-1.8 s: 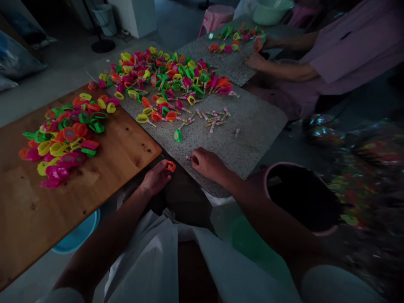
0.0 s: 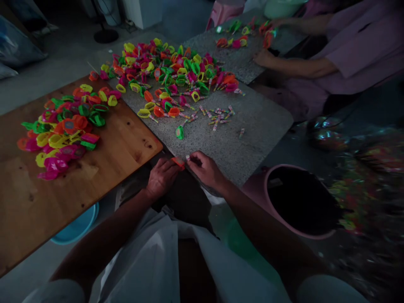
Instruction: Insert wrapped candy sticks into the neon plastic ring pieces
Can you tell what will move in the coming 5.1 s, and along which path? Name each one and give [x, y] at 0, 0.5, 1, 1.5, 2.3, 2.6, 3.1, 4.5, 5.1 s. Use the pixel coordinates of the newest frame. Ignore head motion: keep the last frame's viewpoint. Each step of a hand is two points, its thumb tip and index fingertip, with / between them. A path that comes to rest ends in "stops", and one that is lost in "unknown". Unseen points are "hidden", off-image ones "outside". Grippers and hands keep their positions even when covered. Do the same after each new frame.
orange plastic ring: [179, 163] [176, 159] [174, 159] [179, 162] [179, 164] [180, 165] [180, 164] [178, 163] [184, 154]
left hand: [181, 171]/[183, 170] [178, 164]/[178, 163] [172, 159]/[176, 159] [183, 164]/[177, 156] [180, 163]/[175, 169] [181, 163]/[175, 169] [181, 163]/[176, 169] [181, 160]/[174, 167] [189, 153]/[182, 158]

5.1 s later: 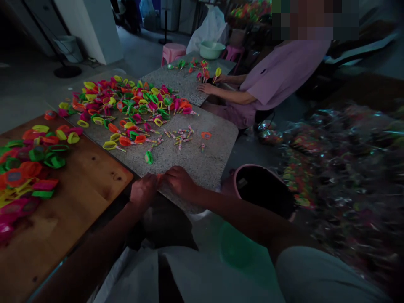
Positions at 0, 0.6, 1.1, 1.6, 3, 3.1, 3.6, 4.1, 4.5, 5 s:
orange plastic ring: [158, 178] [115, 131] [133, 149] stops
orange plastic ring: [206, 135] [207, 136] [209, 136] [165, 171] [150, 182] [146, 181] [153, 186] [143, 188] stops
wrapped candy stick: hidden hidden hidden hidden [176, 153] [176, 153] [176, 153] [164, 170] [153, 180] [152, 181]
left hand: [159, 177]/[155, 183] [124, 129]/[116, 129] [168, 163]/[168, 159] [166, 175]/[163, 170] [157, 182]/[155, 173] [152, 180]/[153, 171] [151, 183]/[158, 182] [142, 187]/[143, 187] [146, 186]/[147, 191] [146, 185]/[147, 190]
right hand: [163, 181]/[163, 182] [211, 136]/[212, 131] [207, 139]/[205, 140] [166, 179]/[161, 178] [188, 149]/[186, 149] [188, 151]/[186, 149] [178, 154]/[172, 153] [167, 171]/[165, 172] [156, 180]/[151, 181] [155, 181]/[151, 180]

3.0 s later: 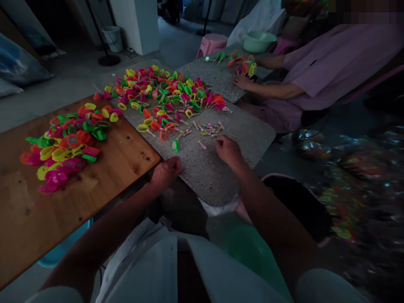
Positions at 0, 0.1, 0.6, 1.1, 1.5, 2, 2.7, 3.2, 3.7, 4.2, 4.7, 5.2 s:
orange plastic ring: [176, 166] [174, 164] [179, 170] [168, 170] [171, 171] [171, 170] [172, 170] [168, 158] [171, 115] hidden hidden hidden
wrapped candy stick: [202, 145] [202, 145] [202, 145] [189, 159] [177, 166] [176, 167] [175, 168] [177, 158] hidden hidden hidden hidden
green plastic ring: [89, 157] [89, 157] [89, 157] [89, 157] [89, 157] [89, 157] [89, 157] [89, 157] [89, 157] [89, 157] [89, 161] [90, 166]
wrapped candy stick: hidden hidden hidden hidden hidden hidden hidden hidden [196, 139] [196, 139] [196, 139] [199, 148]
left hand: [181, 168]/[180, 160] [177, 165]/[179, 157] [175, 168]/[182, 169] [166, 170]/[166, 171] [169, 170]/[169, 175] [169, 169]/[169, 174] [170, 169]/[170, 174] [169, 158]/[168, 158] [167, 120]/[165, 120] [179, 104]/[177, 104] [118, 132]/[120, 130] unknown
right hand: [216, 143]/[213, 143] [215, 145]/[213, 143] [205, 146]/[198, 144] [192, 160]/[190, 161] [180, 167]/[175, 167] [179, 167]/[175, 166] [178, 169]/[176, 170] [187, 161]/[183, 159] [194, 159]/[191, 160] [195, 159]/[191, 160] [219, 148]/[216, 146] [194, 138]/[194, 138]

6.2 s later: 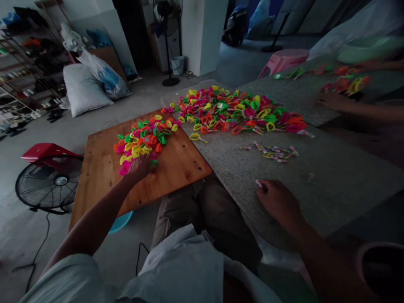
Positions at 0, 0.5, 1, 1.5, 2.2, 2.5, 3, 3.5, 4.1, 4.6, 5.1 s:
green plastic ring: [153, 163] [160, 164] [223, 174] [218, 178] [216, 180] [217, 180] [216, 181] [217, 181] [222, 157] [228, 134] [228, 134]
wrapped candy stick: [259, 183] [256, 185] [243, 185] [231, 181] [223, 181] [225, 181] [224, 181] [224, 182] [230, 161] [232, 141] [232, 141]
wrapped candy stick: [245, 148] [245, 148] [245, 148] [245, 148] [245, 148] [245, 148] [245, 148] [245, 148] [245, 148] [247, 158] [248, 167]
left hand: [153, 166]/[152, 160] [162, 167]/[160, 164] [224, 182]/[226, 183] [225, 185]/[222, 184] [225, 186]/[221, 188] [224, 186]/[221, 189] [224, 186]/[221, 189] [223, 187]/[221, 190] [225, 165]/[227, 166] [165, 161]/[168, 158] [151, 169]/[151, 162]
right hand: [261, 187]/[259, 184] [257, 186]/[256, 187] [246, 185]/[244, 186] [236, 183]/[235, 183] [230, 183]/[228, 183] [230, 182]/[228, 183] [229, 182]/[227, 182] [228, 182]/[228, 186] [247, 163]/[243, 159] [244, 149]/[246, 152] [246, 169]/[248, 172]

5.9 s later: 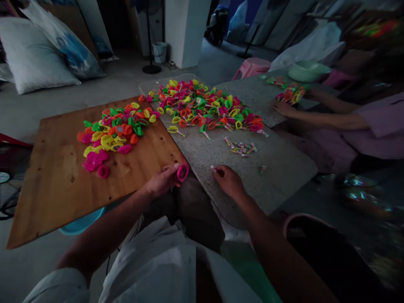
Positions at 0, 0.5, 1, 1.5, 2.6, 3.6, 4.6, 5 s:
pink plastic ring: [182, 173] [195, 177] [199, 177] stops
wrapped candy stick: [213, 168] [213, 171] [217, 174] [209, 177] [208, 180] stops
left hand: [181, 165]/[183, 172] [196, 177]/[193, 178] [199, 180]/[200, 178] [201, 184]/[202, 181] [194, 185]/[203, 183] stops
right hand: [215, 172]/[215, 172] [216, 174]/[214, 173] [217, 176]/[214, 174] [211, 178]/[207, 177] [214, 186]/[207, 182] [206, 180]/[203, 179] [205, 181]/[206, 185] [204, 180]/[205, 184]

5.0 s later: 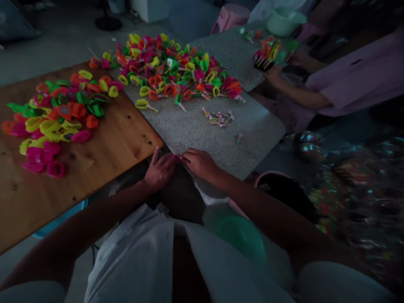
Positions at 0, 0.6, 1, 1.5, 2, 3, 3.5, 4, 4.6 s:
pink plastic ring: [56, 169] [56, 169] [56, 169] [56, 169] [56, 169] [69, 172] [114, 155] [166, 163] [168, 164]
left hand: [172, 167]/[180, 162] [177, 168]/[177, 165] [175, 168]/[177, 165] [178, 164]/[178, 162] [176, 159]/[179, 153] [60, 174]/[67, 168] [112, 158]/[115, 159] [163, 168]/[161, 167] [174, 162]/[173, 159]
right hand: [181, 159]/[183, 162] [181, 160]/[180, 162] [180, 161]/[183, 166] [183, 159]/[185, 162] [185, 150]/[185, 153] [188, 140]/[187, 142] [196, 143]/[194, 143] [168, 170]/[161, 160] [191, 142]/[186, 141]

